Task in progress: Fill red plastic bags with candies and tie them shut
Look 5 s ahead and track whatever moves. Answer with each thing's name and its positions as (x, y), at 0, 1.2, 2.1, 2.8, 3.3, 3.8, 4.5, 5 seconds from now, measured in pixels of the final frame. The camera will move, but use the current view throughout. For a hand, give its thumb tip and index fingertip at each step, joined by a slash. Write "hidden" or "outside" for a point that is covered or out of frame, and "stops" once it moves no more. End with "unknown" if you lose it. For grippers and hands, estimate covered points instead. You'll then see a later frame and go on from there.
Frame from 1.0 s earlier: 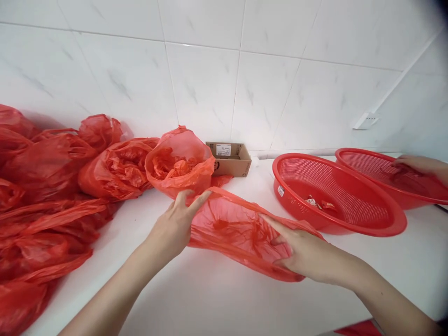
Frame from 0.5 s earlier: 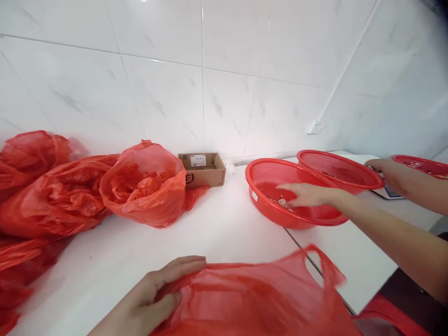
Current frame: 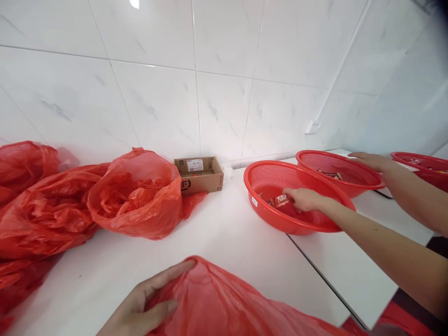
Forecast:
red plastic bag: hidden (232, 293) hidden (236, 294) (233, 296) (233, 297) (231, 299) (232, 304)
bunch of red candy packets: (281, 200) (235, 256) (214, 289) stops
dark red and white candy packet: hidden hidden hidden (247, 230) (196, 301) stops
red candy packet with round logo: hidden hidden hidden hidden hidden hidden (226, 263) (230, 301)
right hand: (294, 204)/(287, 199) (249, 251)/(250, 254) (265, 202)/(271, 216) (249, 213)/(250, 224) (261, 190)/(261, 186) unknown

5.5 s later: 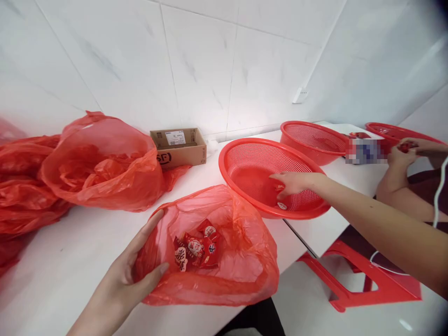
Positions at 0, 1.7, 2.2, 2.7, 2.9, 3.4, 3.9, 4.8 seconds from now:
red plastic bag: (210, 250) (211, 252) (211, 254) (211, 257) (211, 257) (208, 262) (210, 258) (205, 260)
red plastic colander basket: (273, 177) (275, 189) (275, 189) (275, 189) (275, 189) (282, 191) (278, 167) (287, 169)
red candy packet with white label: (282, 202) (288, 204) (267, 181) (219, 239) (198, 264) stops
left hand: (170, 252)/(162, 212) (171, 262)/(165, 214) unknown
right hand: (278, 196)/(269, 178) (299, 212)/(293, 208) (243, 203)/(245, 199) unknown

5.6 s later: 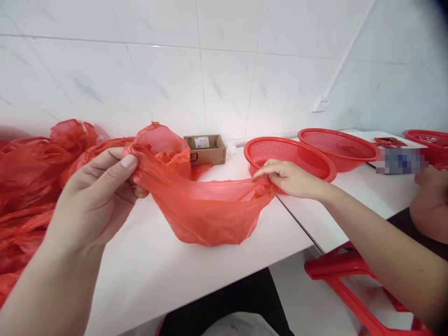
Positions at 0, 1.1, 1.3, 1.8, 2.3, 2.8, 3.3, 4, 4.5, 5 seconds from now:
red plastic bag: (210, 210) (199, 199) (213, 200) (219, 205) (208, 213) (211, 203) (224, 224) (195, 232) (207, 228) (196, 218)
left hand: (137, 158)/(141, 163) (125, 161)/(132, 163) (127, 158)/(134, 155) (225, 195)/(227, 158) (214, 159)/(220, 179) (213, 194)/(222, 189) (205, 197)/(214, 202) (171, 184)/(186, 185) (181, 191)/(198, 195) (164, 206)/(175, 199)
right hand: (272, 177)/(254, 178) (274, 126)/(273, 127) (269, 131)/(265, 133) (227, 129)/(227, 143) (225, 168)/(225, 168) (228, 165)/(214, 163) (219, 188)/(211, 192) (251, 180)/(244, 181) (216, 188)/(212, 191) (219, 188)/(219, 182)

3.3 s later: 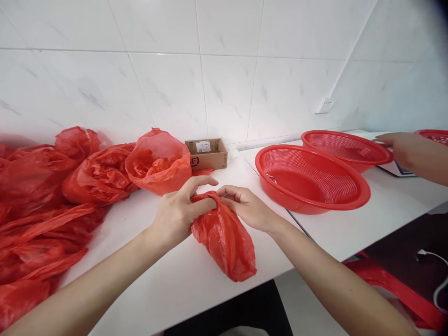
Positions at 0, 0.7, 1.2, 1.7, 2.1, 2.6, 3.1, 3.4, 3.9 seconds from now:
red plastic bag: (224, 235) (194, 243) (206, 238) (196, 226) (198, 237) (202, 229) (206, 229) stops
left hand: (204, 205)/(213, 210) (169, 193)/(185, 193) (179, 200)/(197, 203) (163, 215)/(174, 207) (175, 218)/(180, 229) (187, 213)/(188, 223) (190, 217)/(194, 222) (206, 222)/(201, 212) (193, 204)/(201, 204)
right hand: (219, 197)/(210, 200) (253, 186)/(246, 187) (216, 195)/(213, 198) (220, 194)/(219, 188) (207, 213)/(214, 215) (219, 211)/(217, 214) (221, 209)/(214, 204) (212, 220)/(213, 211) (222, 200)/(222, 206)

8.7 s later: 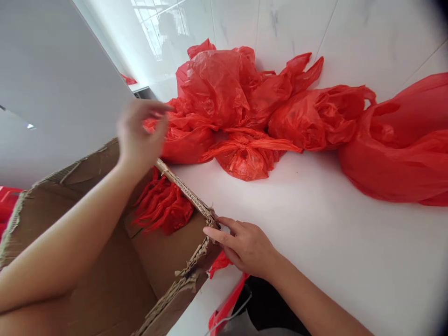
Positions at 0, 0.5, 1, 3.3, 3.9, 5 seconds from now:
tied red bag of candies: (248, 156) (237, 153) (147, 237) (171, 216) stops
left hand: (166, 125)/(170, 116) (223, 143)/(223, 141) (158, 226)/(164, 226) (170, 172)/(168, 173) (262, 147)/(262, 140) unknown

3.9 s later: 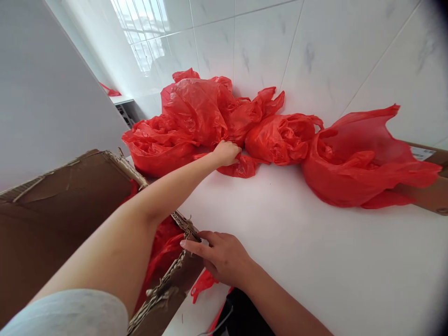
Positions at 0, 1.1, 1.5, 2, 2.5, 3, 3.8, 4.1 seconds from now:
tied red bag of candies: (239, 163) hidden hidden hidden (168, 251) hidden hidden hidden
crumpled empty red plastic bag: hidden hidden hidden hidden hidden (372, 150) (390, 98) hidden
right hand: (205, 254)/(183, 244) (206, 250)/(183, 244) (205, 251)/(183, 244) (206, 249)/(184, 242) (205, 249)/(183, 238) outside/(368, 329) outside outside

